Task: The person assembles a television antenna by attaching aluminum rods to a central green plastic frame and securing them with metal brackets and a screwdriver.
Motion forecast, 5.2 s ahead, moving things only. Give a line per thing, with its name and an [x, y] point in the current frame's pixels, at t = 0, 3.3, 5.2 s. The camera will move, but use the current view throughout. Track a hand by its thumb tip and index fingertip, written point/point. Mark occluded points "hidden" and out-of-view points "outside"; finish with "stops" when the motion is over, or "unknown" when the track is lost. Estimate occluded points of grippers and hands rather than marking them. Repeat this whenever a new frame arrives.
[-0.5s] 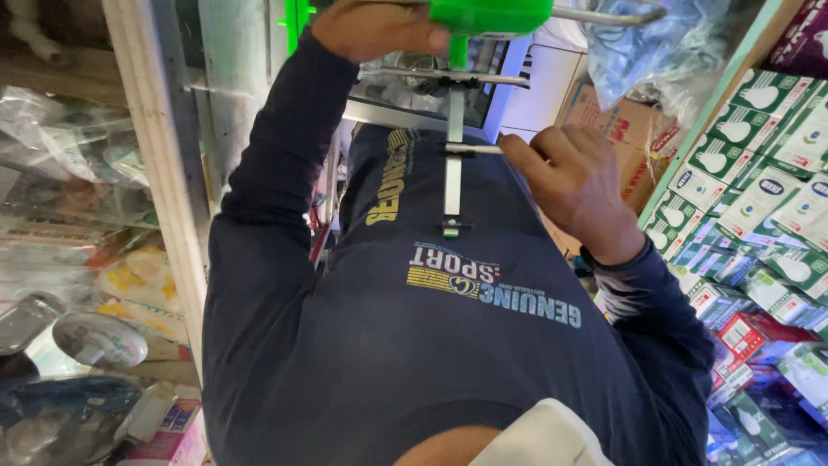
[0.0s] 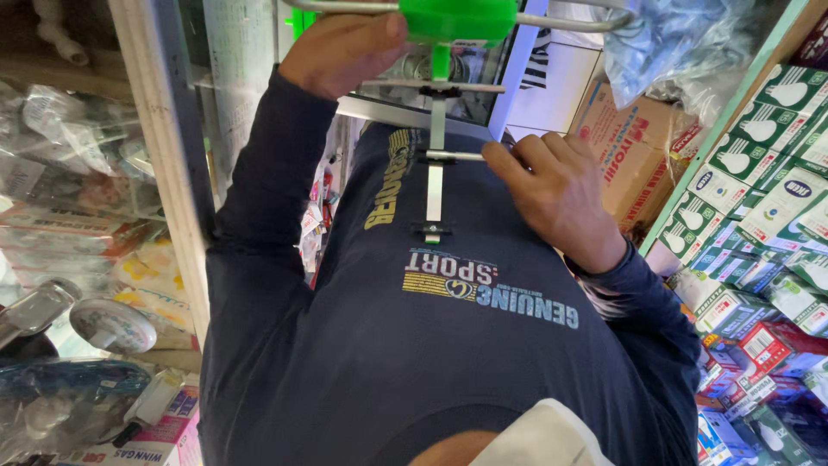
TV antenna with green plastic housing: [455, 21] [451, 36] [481, 30]
short aluminum rod: [479, 157] [472, 160] [510, 126]
left hand: [398, 26]/[412, 36] [500, 38]/[480, 28] [498, 24]/[500, 11]
right hand: [510, 166]/[490, 151] [503, 173]/[484, 152] [535, 133]/[525, 125]

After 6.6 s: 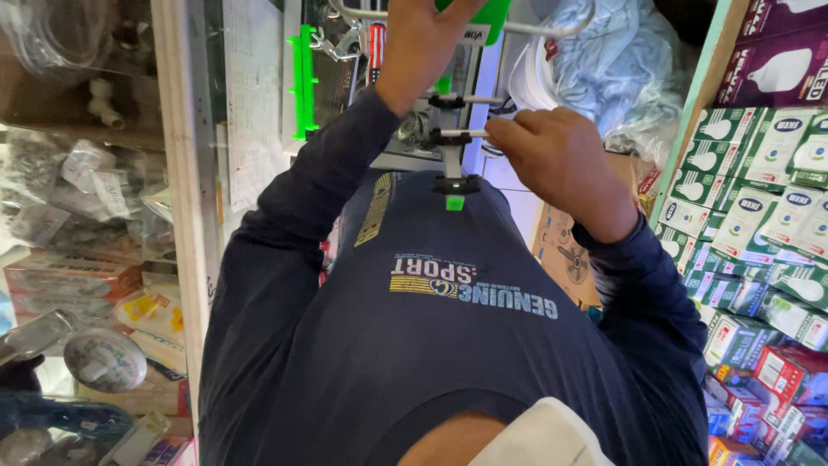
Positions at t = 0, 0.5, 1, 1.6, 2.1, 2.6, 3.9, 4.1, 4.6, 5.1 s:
TV antenna with green plastic housing: [472, 18] [433, 35] [424, 31] [409, 26] [401, 6] [395, 11] [355, 12] [361, 14] outside [382, 3]
short aluminum rod: [489, 133] [453, 153] [448, 134] [469, 50] [452, 8] [450, 9] [391, 61] [393, 62] [410, 54] [490, 66]
left hand: outside [443, 9]/outside [437, 2]/outside [412, 2]/outside outside outside/[353, 27] [299, 79]/[278, 61] [301, 83]/[282, 66] [339, 67]/[310, 44] [435, 70]/[414, 45]
right hand: [493, 143]/[500, 135] [474, 168]/[468, 155] [472, 165]/[450, 129] [478, 104]/[458, 60] [463, 39]/outside [456, 32]/[449, 5] [418, 88]/[392, 45] [405, 77]/[382, 54] [426, 72]/[405, 31] [482, 70]/[466, 72]

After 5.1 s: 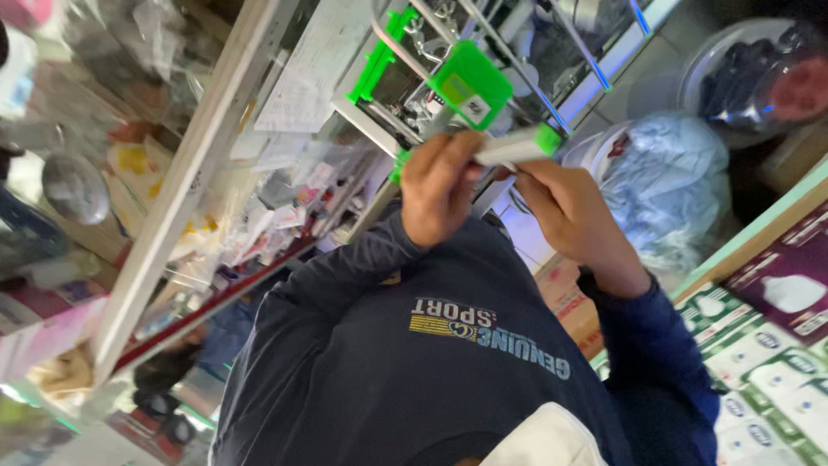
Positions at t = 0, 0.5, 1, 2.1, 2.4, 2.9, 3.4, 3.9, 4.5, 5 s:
TV antenna with green plastic housing: [471, 85] [480, 82] [479, 75] [496, 60] [490, 65] [505, 76] [531, 83] [539, 96] [552, 104] [558, 95]
short aluminum rod: [528, 179] [544, 210] [512, 197] [493, 191] [618, 94] [646, 143] [650, 180] [644, 179] [519, 92] [549, 107]
left hand: [482, 161]/[476, 134] [518, 206]/[518, 168] [497, 160]/[488, 129] [473, 125]/[470, 98] [479, 131]/[470, 88] [484, 232]/[489, 160] [568, 173]/[596, 120] [661, 183]/[661, 168] [503, 69]/[509, 83] [531, 78]/[533, 94]
right hand: [520, 178]/[506, 169] [542, 212]/[536, 206] [520, 193]/[491, 196] [509, 176]/[484, 172] [583, 145]/[572, 103] [576, 167]/[580, 129] [597, 187]/[636, 149] [602, 185]/[653, 164] [625, 207]/[653, 203] [628, 209]/[655, 203]

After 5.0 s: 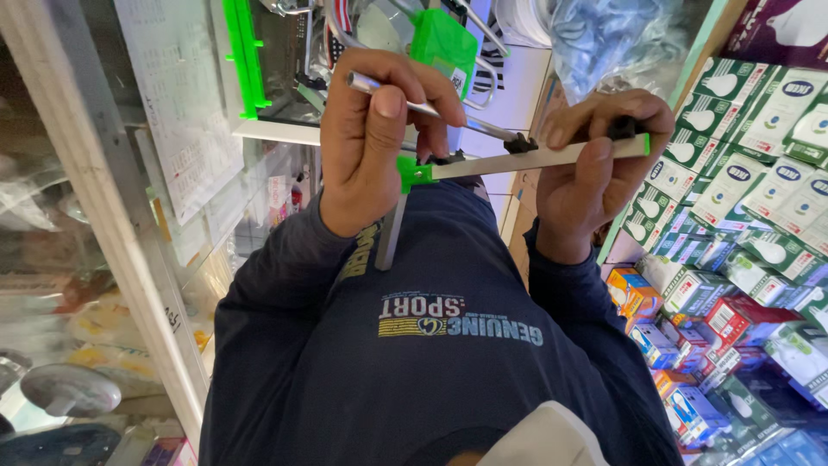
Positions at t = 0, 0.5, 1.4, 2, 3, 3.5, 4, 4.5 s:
TV antenna with green plastic housing: [444, 49] [455, 47] [498, 51] [531, 45] [557, 60] [490, 52] [467, 26] [463, 44]
short aluminum rod: [433, 113] [445, 86] [455, 90] [455, 85] [417, 85] [421, 85] [412, 67] [411, 86]
left hand: [388, 102]/[407, 102] [405, 73]/[409, 62] [463, 99]/[413, 90] [468, 96]/[420, 85] [430, 100]/[410, 94] [439, 99]/[403, 94] [434, 81]/[393, 85] [438, 79]/[402, 94]
right hand: [598, 140]/[627, 110] [616, 135]/[642, 101] [593, 109]/[611, 80] [609, 118]/[601, 61] [545, 132]/[567, 65] [603, 101]/[611, 36] [422, 159]/[425, 117] [418, 163]/[449, 156]

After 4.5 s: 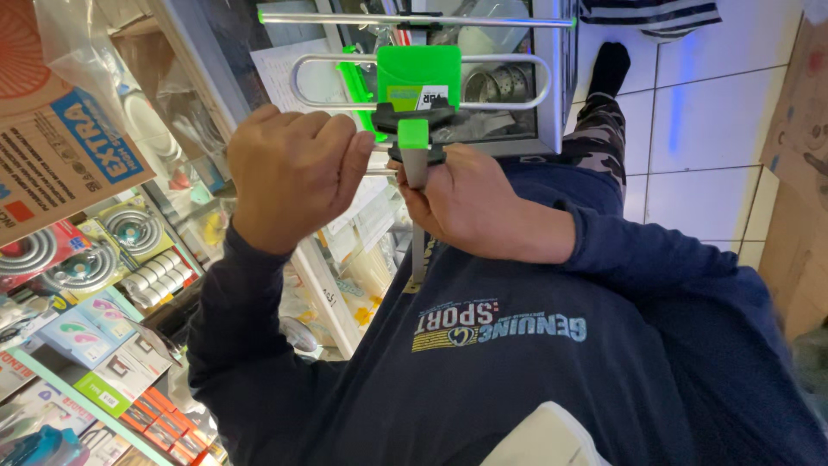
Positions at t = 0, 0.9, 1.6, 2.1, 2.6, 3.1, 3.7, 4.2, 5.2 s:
TV antenna with green plastic housing: [418, 80] [419, 74] [418, 82] [419, 81] [417, 87] [419, 92] [440, 50] [418, 22] [445, 8]
short aluminum rod: [343, 146] [340, 144] [350, 145] [340, 144] [349, 142] [351, 145] [330, 83] [322, 50] [340, 55]
left hand: [367, 132]/[339, 154] [363, 140]/[340, 145] [366, 151]/[345, 155] [364, 133]/[333, 153] [371, 127]/[340, 148] [373, 131]/[336, 147] [344, 81]/[325, 82] [331, 50]/[318, 60] [361, 63]/[343, 64]
right hand: [404, 192]/[422, 183] [406, 189]/[417, 174] [410, 191]/[419, 180] [402, 182]/[415, 171] [408, 185]/[410, 165] [408, 195]/[410, 173] [400, 129]/[439, 126] [410, 103]/[430, 6] [437, 78]/outside

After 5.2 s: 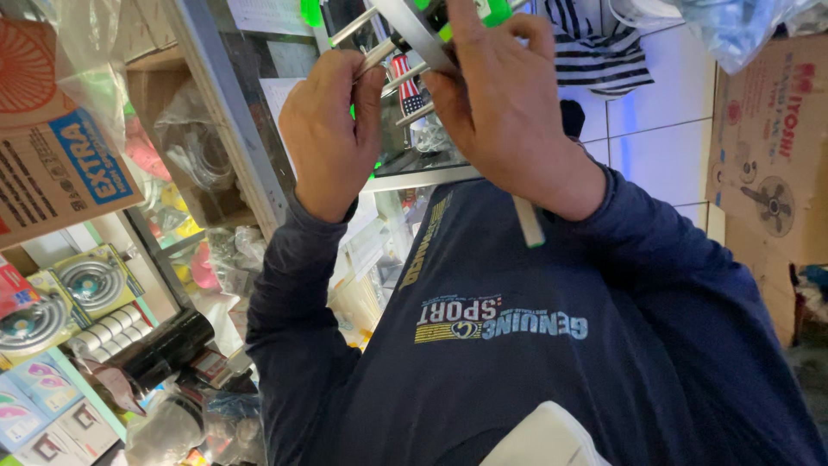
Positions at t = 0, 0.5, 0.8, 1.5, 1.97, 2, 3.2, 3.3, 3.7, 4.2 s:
TV antenna with green plastic housing: [459, 18] [464, 17] [464, 17] [466, 13] [466, 19] [467, 20] [416, 31] [415, 28] [426, 30] [416, 29]
short aluminum rod: [362, 62] [369, 63] [378, 66] [371, 63] [371, 69] [371, 69] [333, 109] [330, 110] [338, 107] [352, 116]
left hand: [380, 70]/[363, 71] [381, 71]/[361, 86] [388, 70]/[367, 93] [379, 61]/[368, 68] [365, 65]/[359, 91] [366, 64]/[359, 94] [387, 78]/[372, 66] [388, 82]/[370, 67] [369, 90]/[362, 74] [365, 103]/[359, 90]
right hand: [448, 81]/outside [446, 76]/[457, 39] [443, 84]/[452, 45] [435, 83]/[443, 44] [435, 89]/[443, 58] [433, 91]/[443, 61] [448, 72]/[425, 22] [436, 67]/[400, 9] [439, 118]/[405, 19] [420, 107]/[402, 27]

